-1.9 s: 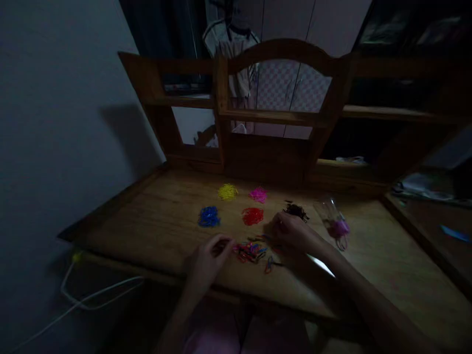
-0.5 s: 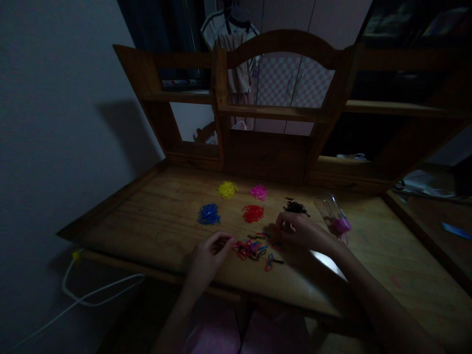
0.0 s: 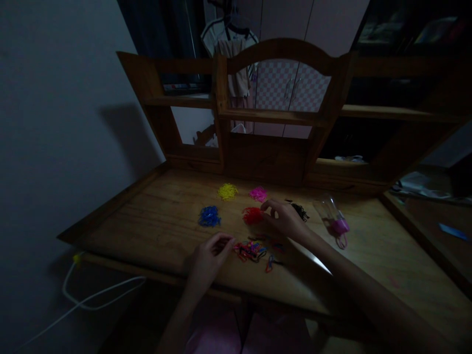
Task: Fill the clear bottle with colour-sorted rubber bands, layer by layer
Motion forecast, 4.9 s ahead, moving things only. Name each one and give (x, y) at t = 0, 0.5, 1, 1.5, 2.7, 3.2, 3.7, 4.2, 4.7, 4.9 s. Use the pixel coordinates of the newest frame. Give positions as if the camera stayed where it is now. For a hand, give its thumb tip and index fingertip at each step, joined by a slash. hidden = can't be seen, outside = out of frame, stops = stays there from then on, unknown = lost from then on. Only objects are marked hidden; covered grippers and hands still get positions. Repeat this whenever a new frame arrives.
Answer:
left hand: (234, 241)/(233, 242) (234, 241)/(234, 242) (234, 241)/(233, 242) (234, 240)/(234, 242) (234, 241)/(233, 241) (233, 240)/(232, 240) (233, 240)/(233, 241) (229, 242)/(229, 241) (236, 259)/(247, 259) (240, 256)/(246, 258)
right hand: (266, 214)/(263, 211) (284, 233)/(283, 235) (284, 244)/(278, 244) (283, 233)/(279, 232) (277, 220)/(274, 223) (274, 231)/(268, 234) (266, 238)/(258, 238) (274, 244)/(268, 242) (275, 243)/(273, 241) (274, 244)/(273, 242)

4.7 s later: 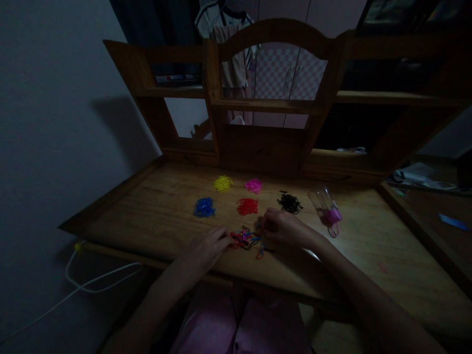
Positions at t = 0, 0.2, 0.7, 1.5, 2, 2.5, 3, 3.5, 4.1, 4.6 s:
red rubber band: (260, 255) (260, 255) (260, 255) (260, 255) (260, 255) (260, 255) (262, 252) (258, 211) hidden hidden
red rubber band: hidden hidden (238, 230) (265, 207) (245, 201) hidden hidden hidden hidden hidden
left hand: (228, 247)/(239, 247) (231, 244)/(238, 246) (240, 227)/(241, 224) (270, 209)/(267, 207) (246, 203)/(245, 203) (236, 229)/(242, 228) (239, 255)/(244, 254) (233, 258)/(242, 249) (238, 264)/(247, 248) (229, 258)/(237, 245)
right hand: (267, 232)/(266, 231) (267, 233)/(265, 232) (270, 225)/(267, 222) (268, 209)/(268, 210) (278, 202)/(271, 203) (267, 233)/(264, 231) (265, 255)/(261, 256) (265, 209)/(261, 211) (265, 206)/(260, 208) (240, 243)/(233, 233)

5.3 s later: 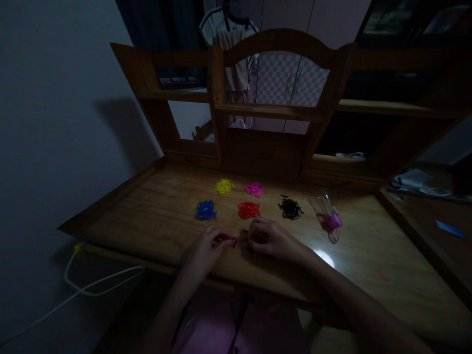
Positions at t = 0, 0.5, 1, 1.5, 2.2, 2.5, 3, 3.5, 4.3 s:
right hand: (253, 244)/(250, 243) (254, 243)/(247, 238) (254, 249)/(243, 237) (254, 250)/(245, 237) (248, 246)/(237, 240) (249, 241)/(243, 236) (247, 245)/(244, 241) (250, 229)/(250, 230) (253, 252)/(246, 254)

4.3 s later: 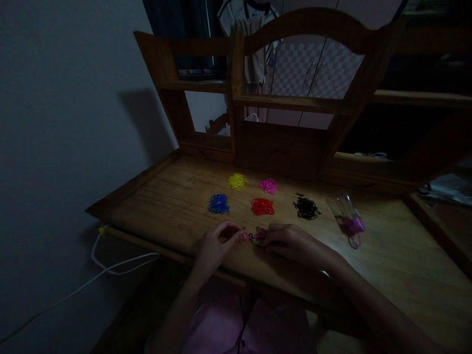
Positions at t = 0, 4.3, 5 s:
left hand: (242, 232)/(241, 232) (258, 296)/(276, 306) (254, 241)/(254, 231)
right hand: (266, 250)/(259, 251) (278, 216)/(277, 214) (293, 209)/(288, 207)

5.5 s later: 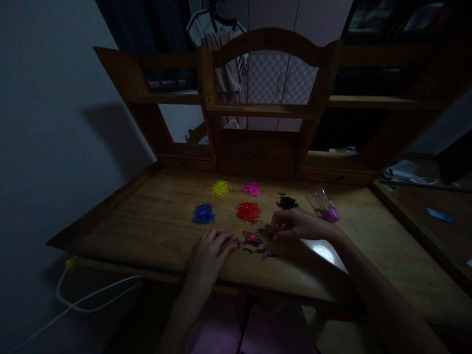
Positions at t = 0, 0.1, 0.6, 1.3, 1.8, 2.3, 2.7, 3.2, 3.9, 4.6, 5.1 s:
black rubber band: (273, 255) (273, 255) (273, 255) (273, 255) (272, 255) (274, 255) (270, 253) (271, 250) (266, 219) (261, 213) (260, 215)
left hand: (234, 243)/(235, 237) (231, 243)/(233, 237) (233, 244)/(233, 245) (237, 241)/(241, 235) (236, 237)/(233, 238) stops
right hand: (276, 239)/(275, 232) (279, 243)/(276, 233) (282, 240)/(277, 238) (279, 239)/(276, 237) (281, 250)/(276, 248) (286, 256)/(282, 253) (280, 259)/(278, 253) (282, 258)/(278, 255) (273, 221)/(270, 221) (263, 212)/(257, 208) (273, 207)/(266, 205)

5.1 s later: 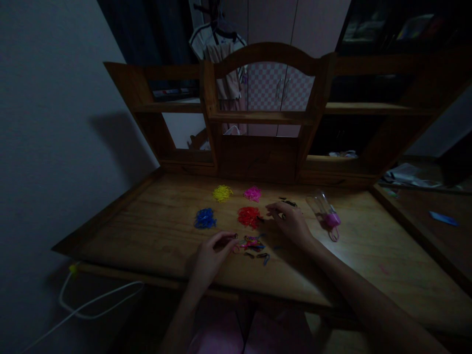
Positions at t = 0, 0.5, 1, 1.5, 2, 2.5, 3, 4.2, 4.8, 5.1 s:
black rubber band: (260, 219) (260, 219) (260, 219) (260, 219) (260, 219) (261, 220) (269, 210) (306, 195) (303, 213) (306, 216)
black rubber band: (235, 235) (244, 218) (246, 226) (246, 226) (246, 226) (246, 226) (244, 222) (285, 201) hidden hidden
left hand: (237, 240)/(235, 236) (244, 220)/(244, 214) (242, 260)/(249, 257) (249, 256)/(248, 257) (248, 261)/(250, 262) (238, 235)/(238, 236) (246, 225)/(246, 222) (287, 200)/(289, 198) (242, 228)/(241, 231) (276, 212)/(276, 212)
right hand: (274, 211)/(267, 210) (276, 212)/(269, 209) (275, 213)/(269, 209) (276, 212)/(269, 209) (274, 215)/(268, 213) (266, 222)/(264, 220) (276, 213)/(275, 213) (308, 193)/(308, 197) (308, 209)/(311, 215) (309, 219)/(318, 226)

